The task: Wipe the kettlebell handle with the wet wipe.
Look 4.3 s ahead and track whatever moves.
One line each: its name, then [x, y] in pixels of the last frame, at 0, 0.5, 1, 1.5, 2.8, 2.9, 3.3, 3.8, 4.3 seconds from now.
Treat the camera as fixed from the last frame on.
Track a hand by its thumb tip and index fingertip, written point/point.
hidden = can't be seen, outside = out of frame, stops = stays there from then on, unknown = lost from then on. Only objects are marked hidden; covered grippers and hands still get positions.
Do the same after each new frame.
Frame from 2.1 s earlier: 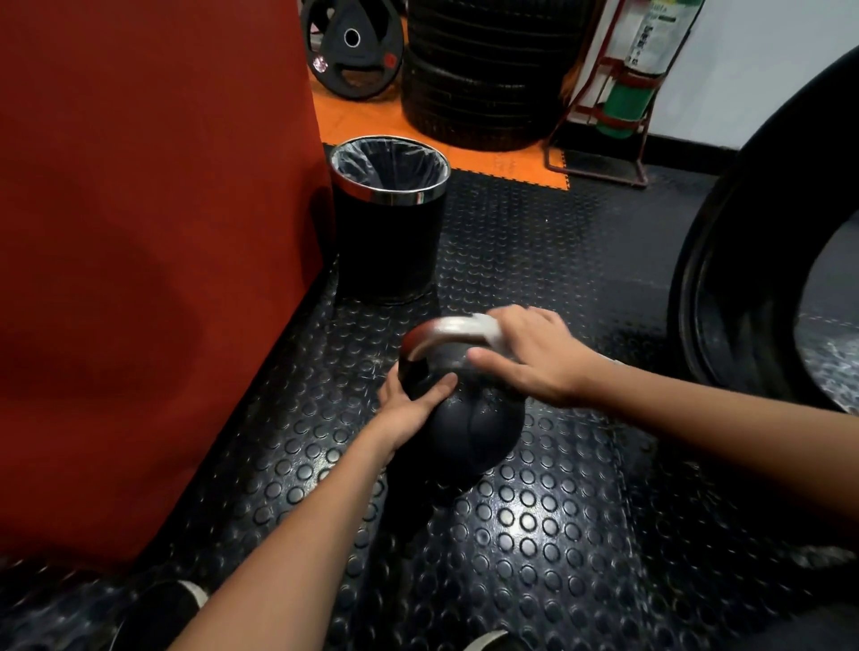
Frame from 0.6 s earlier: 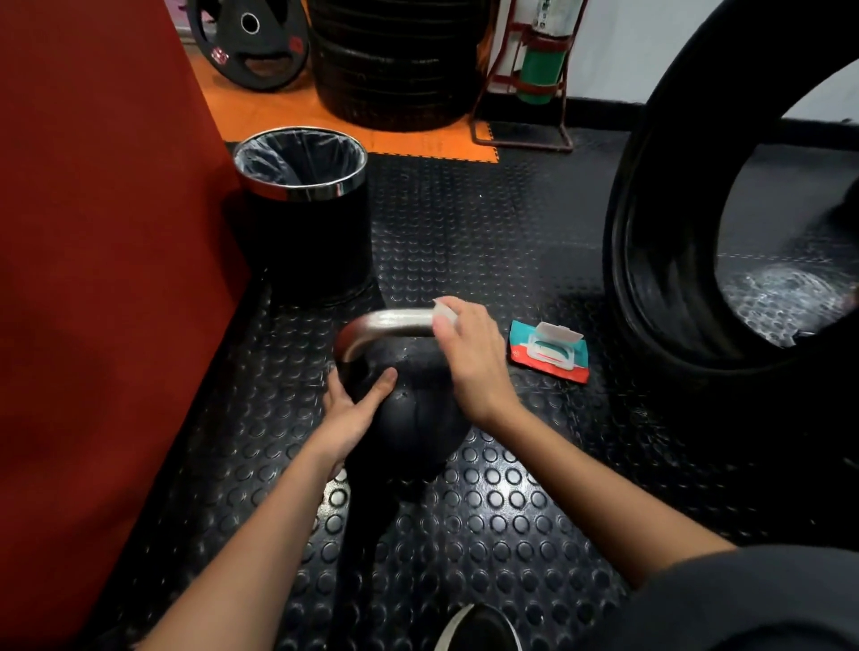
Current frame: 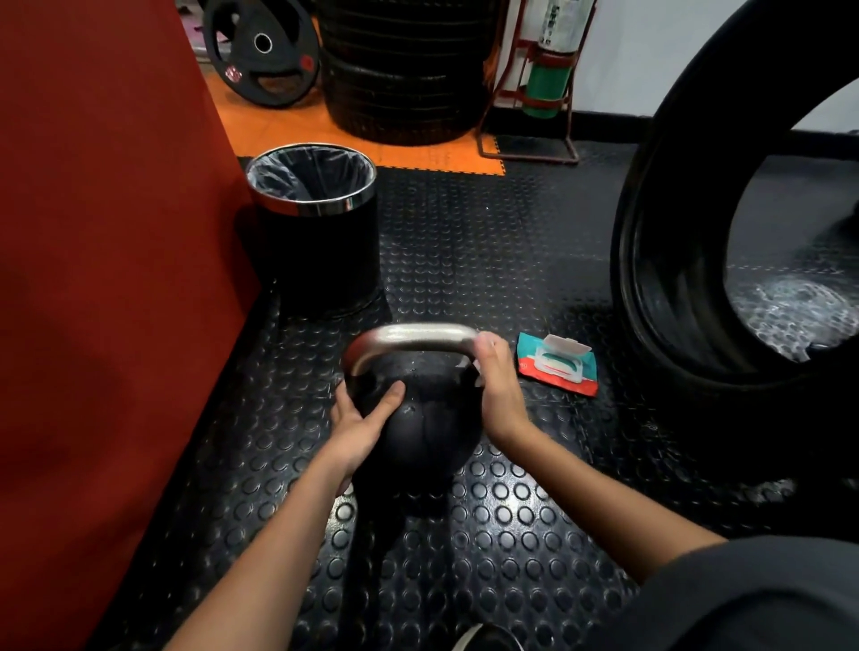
white wet wipe: [479, 354] [467, 335] [476, 344] [473, 334] [364, 328] [376, 329] [398, 324] [441, 324] [458, 327]
right hand: [474, 334]/[458, 338] [450, 343]/[454, 325] [457, 353]/[463, 332] [459, 333]/[460, 339] [355, 294]/[386, 349] [370, 296]/[394, 346] [383, 287]/[404, 331] [430, 285]/[446, 351] [446, 333]/[456, 349]

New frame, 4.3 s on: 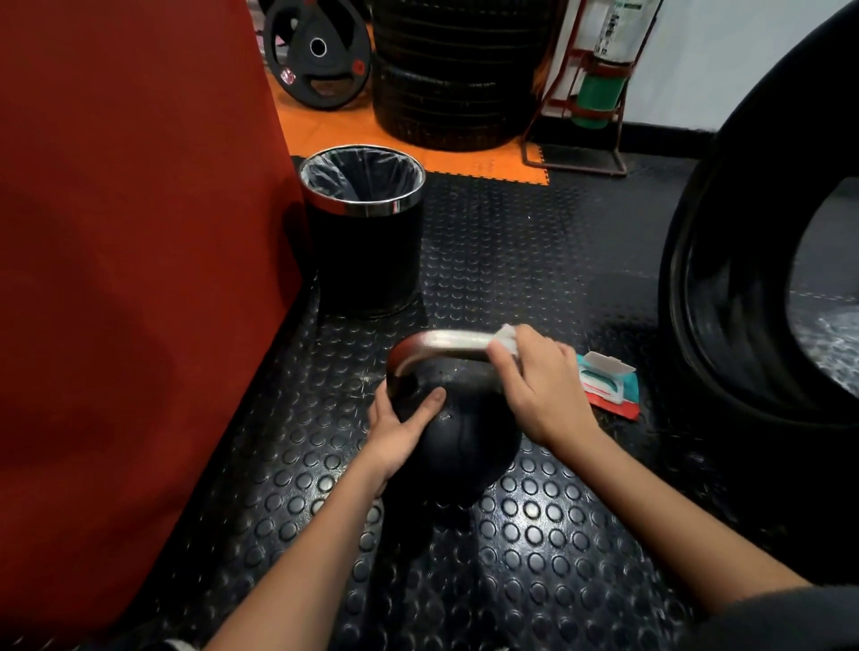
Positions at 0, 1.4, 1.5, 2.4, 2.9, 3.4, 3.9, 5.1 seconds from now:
white wet wipe: [506, 338] [514, 347] [531, 355] [521, 347] [484, 353] [460, 338] [494, 334] [506, 340]
right hand: [494, 344]/[501, 361] [504, 355]/[496, 345] [537, 326]/[501, 354] [537, 316]/[503, 351] [467, 380]/[481, 329] [449, 332]/[455, 346] [487, 334]/[485, 347] [512, 308]/[500, 360]

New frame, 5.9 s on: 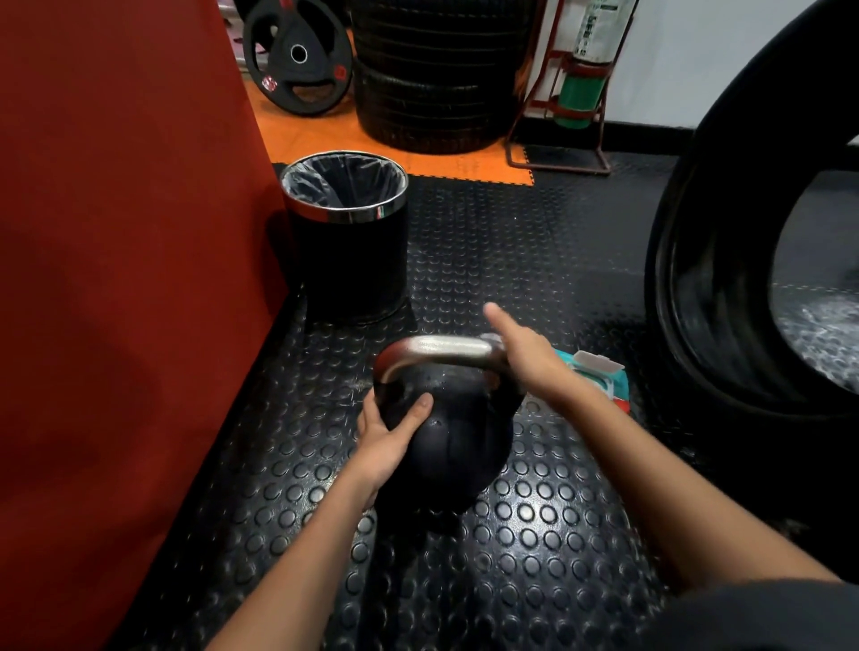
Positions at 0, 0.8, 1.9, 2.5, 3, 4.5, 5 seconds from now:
white wet wipe: [493, 342] [499, 338] [467, 341] [531, 375] [525, 387] [511, 352] [459, 338]
right hand: [481, 302]/[475, 344] [509, 324]/[491, 356] [463, 333]/[457, 363] [540, 339]/[486, 368] [532, 348]/[485, 363] [507, 337]/[493, 369] [459, 330]/[461, 358]

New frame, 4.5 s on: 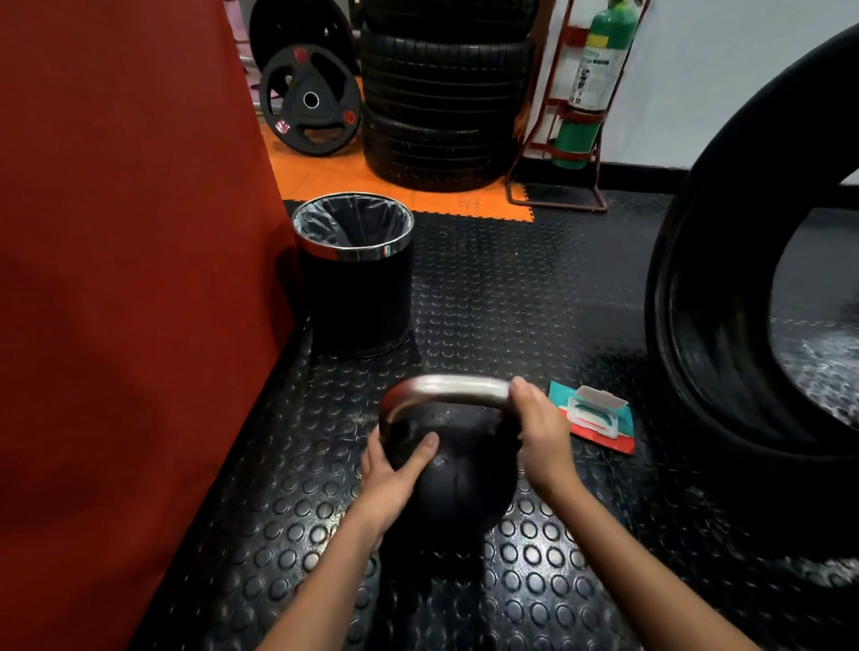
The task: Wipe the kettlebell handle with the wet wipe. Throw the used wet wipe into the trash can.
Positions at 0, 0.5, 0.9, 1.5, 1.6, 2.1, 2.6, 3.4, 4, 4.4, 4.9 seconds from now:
white wet wipe: [515, 391] [464, 378] [396, 396] [532, 435] [534, 426] [431, 387] [440, 373] [468, 350] [423, 253] [395, 145] [338, 116]
left hand: [437, 437]/[388, 419] [437, 437]/[395, 418] [432, 436]/[396, 421] [437, 434]/[397, 421] [436, 433]/[398, 420] [406, 454]/[399, 433] [388, 416]/[388, 427] [370, 337]/[374, 338] [333, 189]/[335, 193] [313, 116]/[312, 114] [279, 94]/[282, 104]
right hand: [511, 376]/[497, 406] [464, 370]/[467, 397] [377, 407]/[402, 379] [544, 395]/[495, 416] [543, 380]/[494, 413] [422, 397]/[431, 367] [437, 351]/[457, 390] [482, 334]/[471, 354] [445, 204]/[436, 223] [398, 131]/[398, 130] [357, 110]/[354, 111]

